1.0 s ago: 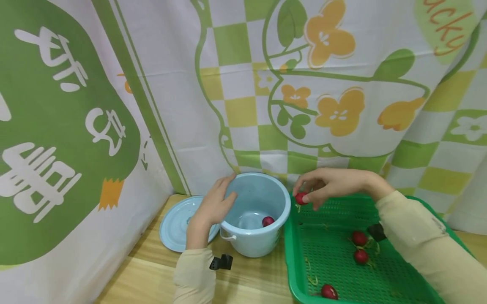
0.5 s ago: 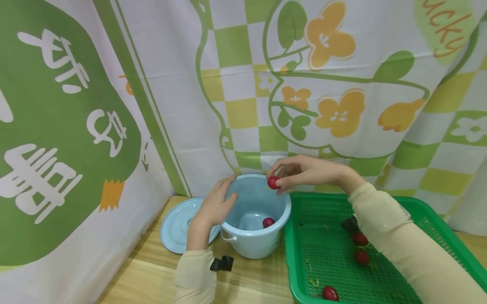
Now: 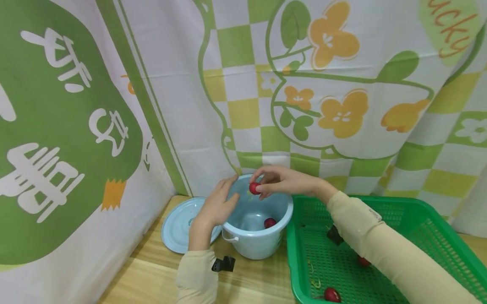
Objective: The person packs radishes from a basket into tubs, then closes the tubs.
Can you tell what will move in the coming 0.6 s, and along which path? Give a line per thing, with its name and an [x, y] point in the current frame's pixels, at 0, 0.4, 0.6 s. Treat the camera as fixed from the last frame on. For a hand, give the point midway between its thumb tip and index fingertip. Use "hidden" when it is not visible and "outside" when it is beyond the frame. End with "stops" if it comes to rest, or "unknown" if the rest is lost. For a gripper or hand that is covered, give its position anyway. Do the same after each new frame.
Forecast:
red radish: [255, 187] [257, 205] [258, 210]
right hand: [258, 186] [257, 205] [258, 210]

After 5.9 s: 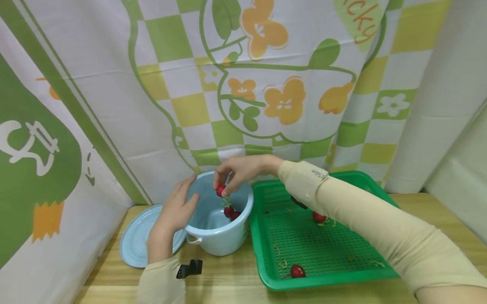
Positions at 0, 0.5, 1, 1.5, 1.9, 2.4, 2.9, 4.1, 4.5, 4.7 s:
red radish: [221, 191] [222, 201] [224, 208] [226, 210] [221, 220] stops
right hand: [223, 192] [225, 203] [227, 209] [228, 211] [228, 210] [225, 210] [226, 196] [309, 213] [317, 221] [318, 222]

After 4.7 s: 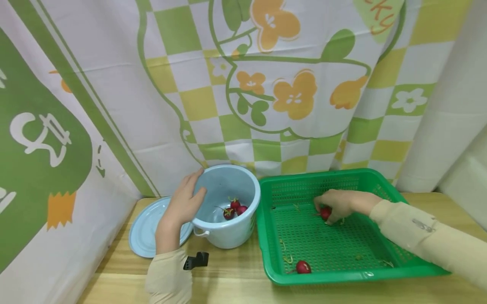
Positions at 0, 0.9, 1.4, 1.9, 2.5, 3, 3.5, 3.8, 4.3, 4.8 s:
red radish: [326, 213] [325, 213] [310, 200] [278, 177] [238, 183] [226, 196] [228, 207] [229, 211] hidden hidden
right hand: [325, 219] [325, 220] [309, 205] [279, 180] [241, 185] [232, 197] [232, 209] [233, 213] [228, 210] [232, 198]

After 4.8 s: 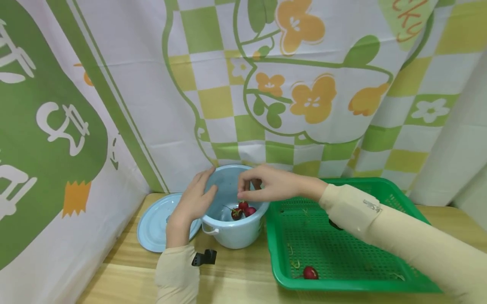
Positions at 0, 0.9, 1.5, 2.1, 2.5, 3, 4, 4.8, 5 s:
red radish: [310, 274] [310, 274] [309, 273] [292, 207] [269, 188] [250, 187] [244, 202] hidden hidden
right hand: [245, 198] [305, 267] [314, 278] [293, 214] [269, 190] [253, 187] [251, 197] [309, 220] [323, 216]

